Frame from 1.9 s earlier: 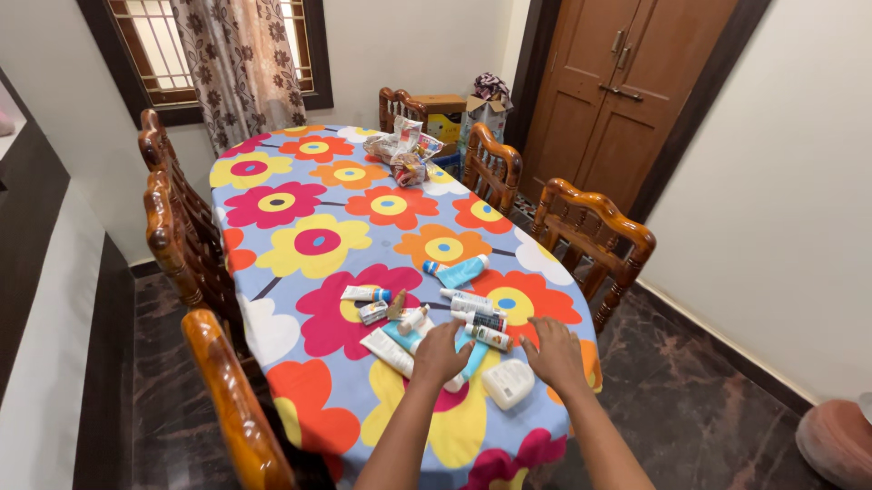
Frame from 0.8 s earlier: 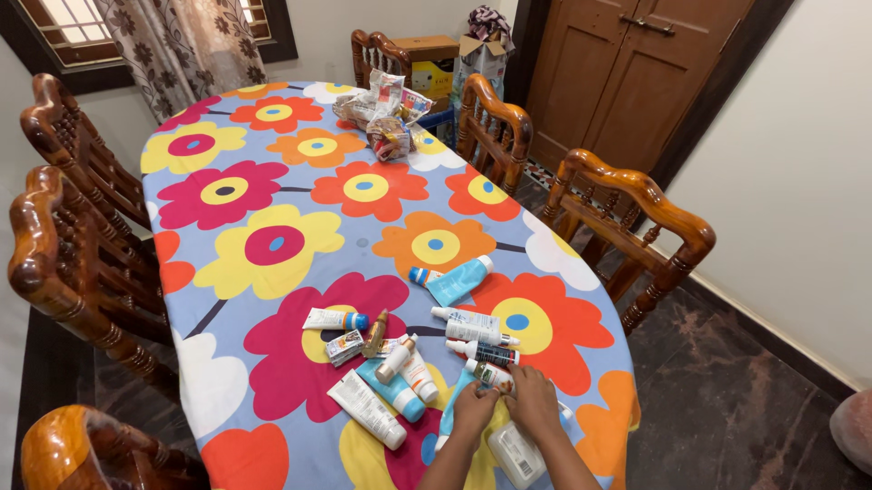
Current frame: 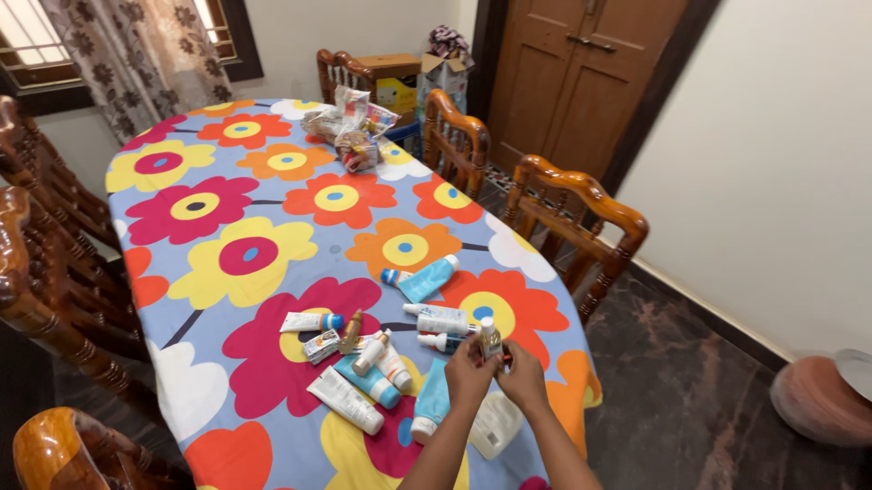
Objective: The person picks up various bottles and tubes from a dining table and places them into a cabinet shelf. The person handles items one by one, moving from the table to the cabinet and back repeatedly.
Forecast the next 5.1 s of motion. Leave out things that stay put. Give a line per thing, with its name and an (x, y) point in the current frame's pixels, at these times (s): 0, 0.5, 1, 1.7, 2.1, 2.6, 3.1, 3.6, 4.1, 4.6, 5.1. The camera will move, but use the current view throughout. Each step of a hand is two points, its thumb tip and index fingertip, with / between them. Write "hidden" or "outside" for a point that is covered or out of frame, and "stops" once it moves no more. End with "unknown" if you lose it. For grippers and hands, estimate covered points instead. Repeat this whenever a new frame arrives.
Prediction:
small amber oil bottle with white cap: (490, 340) (635, 387) outside hidden hidden hidden hidden hidden hidden hidden hidden
left hand: (499, 356)/(481, 336) (643, 415)/(621, 375) outside unknown
right hand: (497, 358)/(499, 345) (629, 407)/(641, 391) outside unknown

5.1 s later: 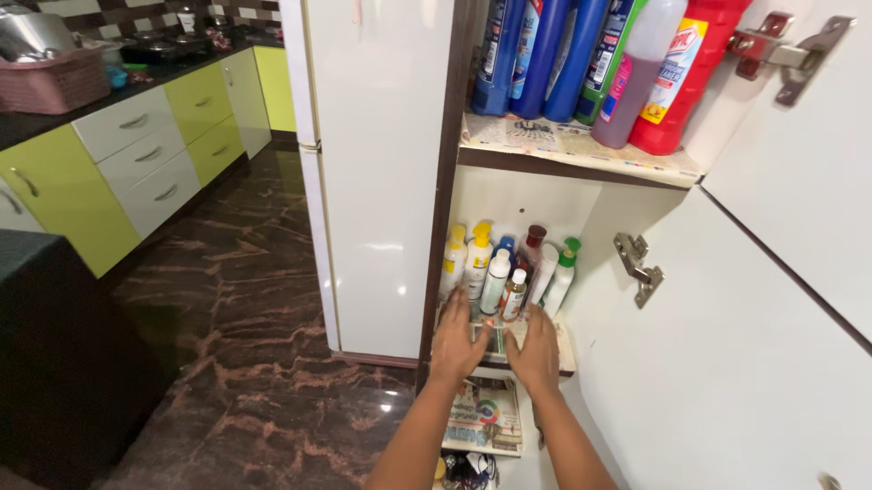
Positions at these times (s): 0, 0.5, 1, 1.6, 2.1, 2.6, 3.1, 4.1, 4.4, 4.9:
left hand: (489, 321)/(461, 287) (460, 363)/(435, 291) outside unknown
right hand: (508, 332)/(533, 303) (488, 339)/(514, 291) outside/(46, 487) unknown

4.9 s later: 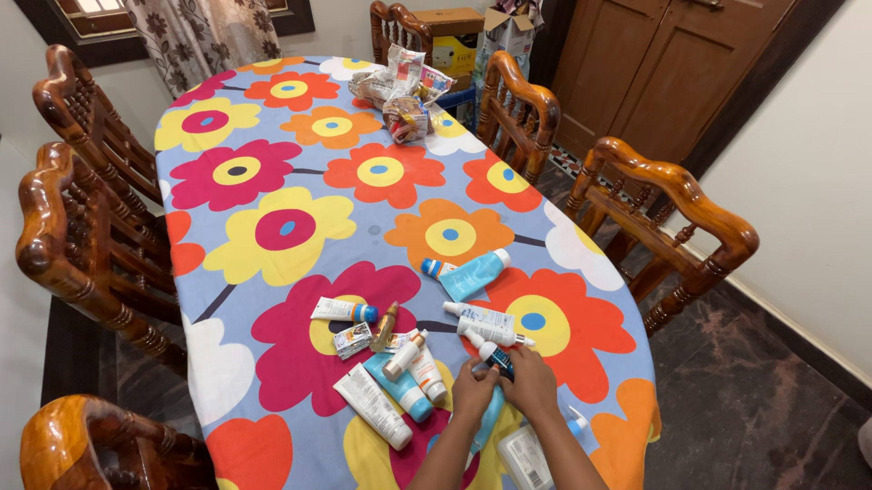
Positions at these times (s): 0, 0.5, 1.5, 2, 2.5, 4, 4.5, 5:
dark spray bottle with white top: (492, 355) (544, 358) outside hidden hidden hidden hidden hidden
left hand: (497, 370)/(481, 362) (558, 381)/(539, 351) unknown
right hand: (500, 380)/(510, 358) (547, 375)/(549, 355) outside unknown

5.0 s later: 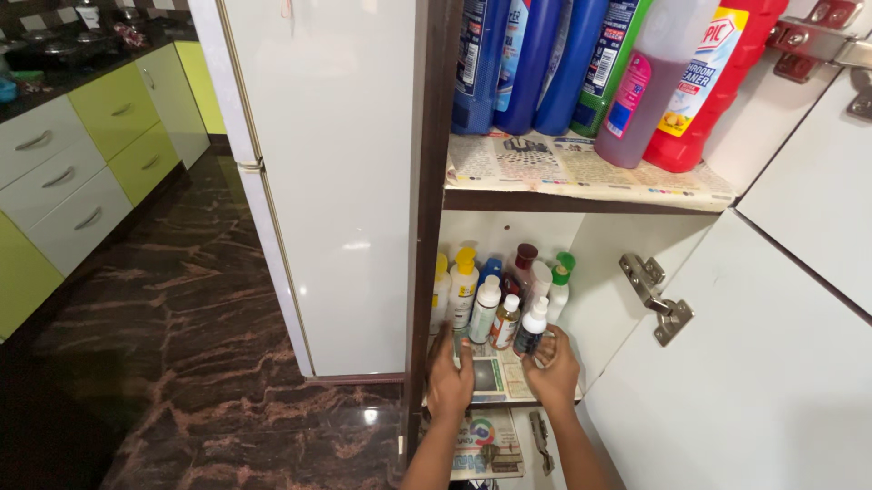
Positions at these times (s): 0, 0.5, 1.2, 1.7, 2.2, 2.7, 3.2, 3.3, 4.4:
left hand: (465, 342)/(447, 322) (468, 345)/(446, 321) (486, 386)/(466, 340) outside/(348, 423) outside unknown
right hand: (523, 354)/(546, 326) (521, 350)/(543, 330) (509, 387)/(538, 346) (430, 466)/(457, 394) outside unknown

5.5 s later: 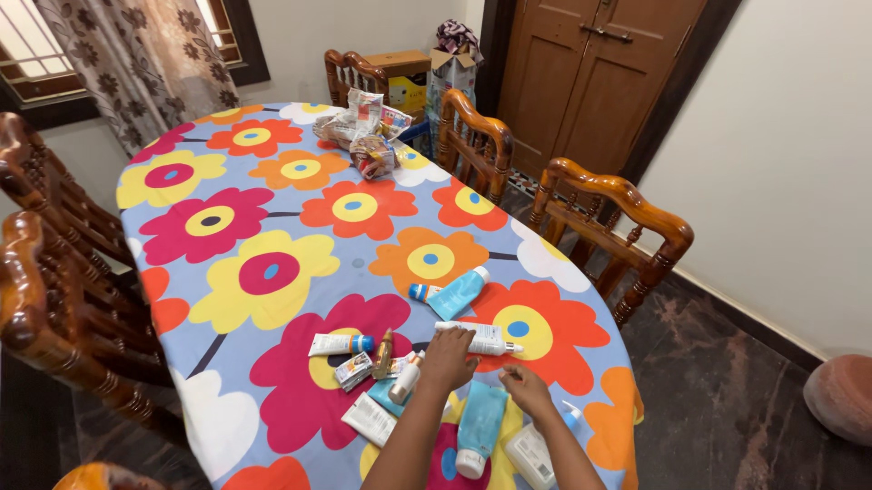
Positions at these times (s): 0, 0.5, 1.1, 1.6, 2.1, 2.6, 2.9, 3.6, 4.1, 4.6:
white spray bottle with metallic collar: (488, 344) (489, 346) (490, 329) (535, 320) (731, 435) outside hidden hidden hidden hidden
left hand: (476, 362)/(471, 330) (477, 357)/(481, 329) (486, 350)/(480, 326) (541, 343)/(530, 317) (737, 479)/(730, 429) outside unknown
right hand: (502, 375)/(507, 370) (482, 365)/(479, 361) (482, 364)/(491, 341) (530, 339)/(536, 324) (710, 453)/(728, 435) outside unknown

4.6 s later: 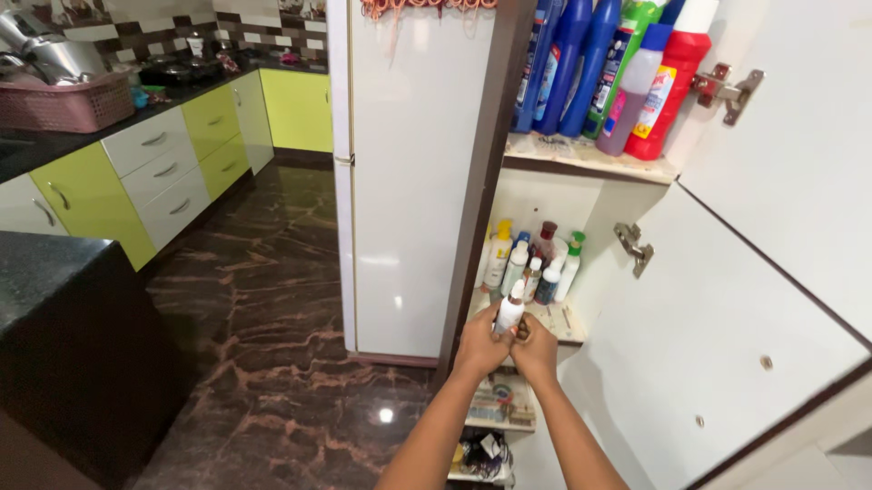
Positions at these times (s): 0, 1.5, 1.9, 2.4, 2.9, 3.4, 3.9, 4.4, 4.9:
white spray bottle with metallic collar: (511, 310) (479, 275) (493, 278) (493, 278) (493, 278) (493, 278) hidden hidden hidden
left hand: (515, 329)/(506, 298) (473, 285)/(453, 274) (476, 283)/(451, 268) (504, 291)/(481, 262) (471, 300)/(452, 250) (144, 489)/(47, 442) unknown
right hand: (508, 329)/(514, 315) (481, 294)/(495, 287) (484, 290)/(490, 289) (505, 294)/(518, 266) (484, 290)/(502, 250) (206, 442)/(213, 369) unknown

